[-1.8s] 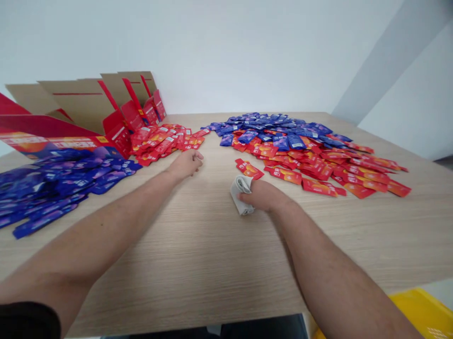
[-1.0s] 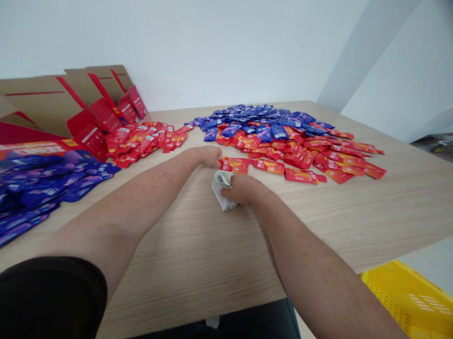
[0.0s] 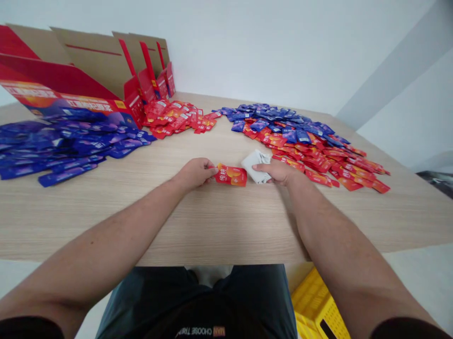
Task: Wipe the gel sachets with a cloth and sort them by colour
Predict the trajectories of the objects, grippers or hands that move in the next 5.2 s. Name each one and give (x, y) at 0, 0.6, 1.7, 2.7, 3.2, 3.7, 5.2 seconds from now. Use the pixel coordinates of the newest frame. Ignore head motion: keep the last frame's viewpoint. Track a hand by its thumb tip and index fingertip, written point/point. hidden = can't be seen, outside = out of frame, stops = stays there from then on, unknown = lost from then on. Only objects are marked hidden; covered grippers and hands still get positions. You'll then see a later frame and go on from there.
folded light grey cloth: (256, 166) (250, 160) (233, 171) (247, 167) (256, 163) (255, 160) (255, 163)
red and orange gel sachet: (231, 175) (230, 176) (220, 177) (229, 174) (234, 174) stops
right hand: (251, 169)/(252, 170) (243, 160)/(245, 159) (234, 167)/(240, 166) (242, 168)/(248, 169) (248, 164)/(254, 164) (246, 163)/(252, 162) (248, 166)/(254, 167)

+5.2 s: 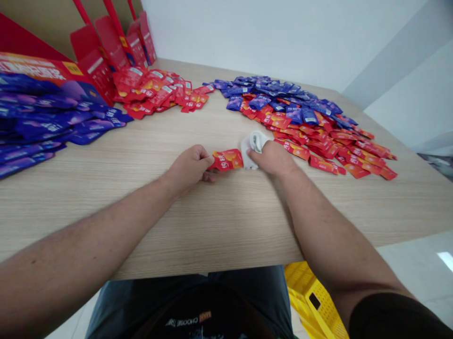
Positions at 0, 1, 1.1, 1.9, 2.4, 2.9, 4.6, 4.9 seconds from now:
folded light grey cloth: (253, 149) (228, 157) (248, 150) (238, 154) (253, 150) (251, 148) (246, 148) (244, 148)
red and orange gel sachet: (227, 160) (214, 169) (225, 163) (222, 167) (228, 166) (228, 167) hidden hidden
right hand: (246, 152)/(252, 153) (229, 157)/(236, 158) (241, 153)/(247, 154) (235, 158)/(241, 159) (246, 152)/(252, 152) (243, 152)/(249, 151) (247, 147)/(250, 149) (246, 147)/(248, 147)

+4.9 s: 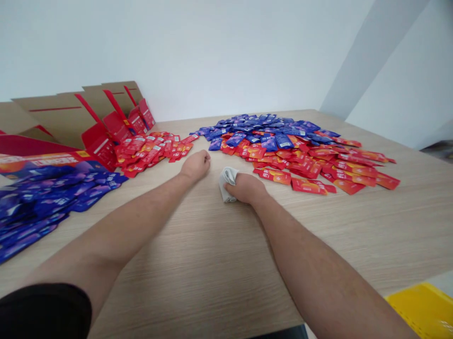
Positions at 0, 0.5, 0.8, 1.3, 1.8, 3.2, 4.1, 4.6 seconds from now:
folded light grey cloth: (227, 185) (225, 184) (224, 183) (224, 183) (225, 184) (243, 177) (239, 174) (237, 176)
bunch of red gel sachets: hidden hidden hidden hidden (243, 150) (230, 202) (208, 257) (208, 257)
left hand: (208, 162)/(210, 160) (237, 154)/(229, 142) unknown
right hand: (226, 184)/(232, 182) (225, 184)/(229, 181) (224, 183)/(228, 181) (224, 182)/(227, 183) (224, 182)/(228, 183) (238, 176)/(238, 177) (231, 171)/(238, 170) (230, 175)/(236, 171)

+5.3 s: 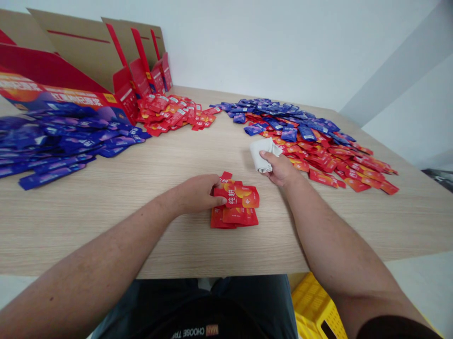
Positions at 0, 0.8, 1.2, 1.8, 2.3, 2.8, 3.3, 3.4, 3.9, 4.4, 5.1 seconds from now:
folded light grey cloth: (263, 154) (212, 225) (238, 199) (245, 165) (231, 177) (238, 173) (252, 164) (242, 168) (234, 175) (247, 169) (236, 173)
bunch of red gel sachets: (234, 216) (222, 183) (261, 191) (269, 192) stops
red and orange gel sachet: (238, 196) (171, 146) (192, 160) (224, 178) (218, 182) (223, 177) (229, 176) (225, 176) (220, 180) (227, 176) (220, 177)
left hand: (225, 200)/(217, 194) (156, 133)/(150, 140) (185, 148)/(179, 152) (218, 172)/(214, 174) (220, 177)/(217, 177) (217, 174)/(214, 174) (217, 174)/(213, 174) (219, 175)/(215, 175) (219, 176)/(215, 176) (217, 175)/(214, 173) (218, 174)/(213, 173)
right hand: (259, 152)/(261, 153) (209, 237)/(208, 226) (237, 204)/(238, 200) (236, 165)/(238, 166) (230, 172)/(238, 175) (237, 172)/(246, 175) (244, 166)/(253, 170) (238, 166)/(246, 171) (235, 172)/(243, 176) (241, 170)/(250, 172) (235, 172)/(243, 174)

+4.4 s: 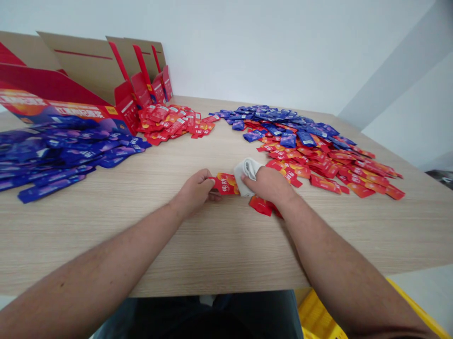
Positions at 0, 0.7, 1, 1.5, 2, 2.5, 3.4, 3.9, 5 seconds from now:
folded light grey cloth: (247, 176) (235, 181) (256, 163) (251, 167) (252, 172) (249, 169) (234, 184) (246, 178) (238, 183)
red and orange gel sachet: (226, 185) (219, 186) (227, 174) (224, 175) (234, 188) (230, 186) (222, 189) (227, 187) (224, 190)
right hand: (240, 177)/(250, 179) (234, 179)/(243, 181) (252, 164)/(258, 165) (245, 168)/(252, 168) (245, 172)/(255, 173) (241, 173)/(252, 174) (234, 182)/(244, 182) (241, 180)/(250, 182) (234, 184)/(243, 185)

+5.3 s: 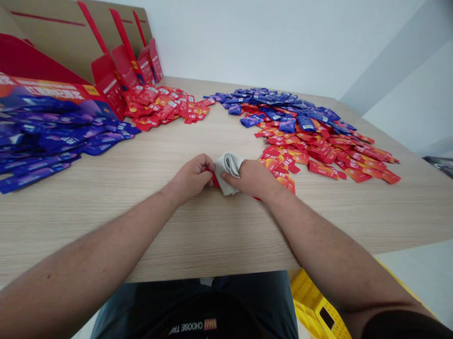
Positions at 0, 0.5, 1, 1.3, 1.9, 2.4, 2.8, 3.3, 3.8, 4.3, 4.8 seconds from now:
folded light grey cloth: (228, 173) (247, 159) (241, 164) (242, 163) (254, 151) (257, 146) (256, 145) (257, 146) (255, 147) (254, 150) (252, 152)
red and orange gel sachet: (215, 180) (205, 151) (126, 73) hidden hidden hidden hidden hidden hidden hidden hidden
red and orange gel sachet: hidden hidden hidden hidden (258, 188) (258, 188) (263, 187) (248, 195) (239, 203) (244, 213) (243, 212)
left hand: (211, 178)/(214, 171) (191, 153)/(190, 147) (119, 73)/(112, 68) (144, 116)/(139, 107) (248, 195)/(253, 186) (248, 197)/(248, 187) (256, 195)/(256, 190) (232, 202)/(231, 203) (225, 204)/(227, 197) (238, 213)/(251, 198) (238, 211)/(234, 206)
right hand: (225, 171)/(234, 171) (241, 159)/(250, 165) (238, 163)/(249, 170) (239, 162)/(250, 169) (250, 151)/(259, 156) (254, 147)/(261, 152) (253, 147)/(260, 151) (252, 148)/(260, 153) (251, 149)/(258, 152) (249, 151)/(257, 154) (248, 153)/(256, 154)

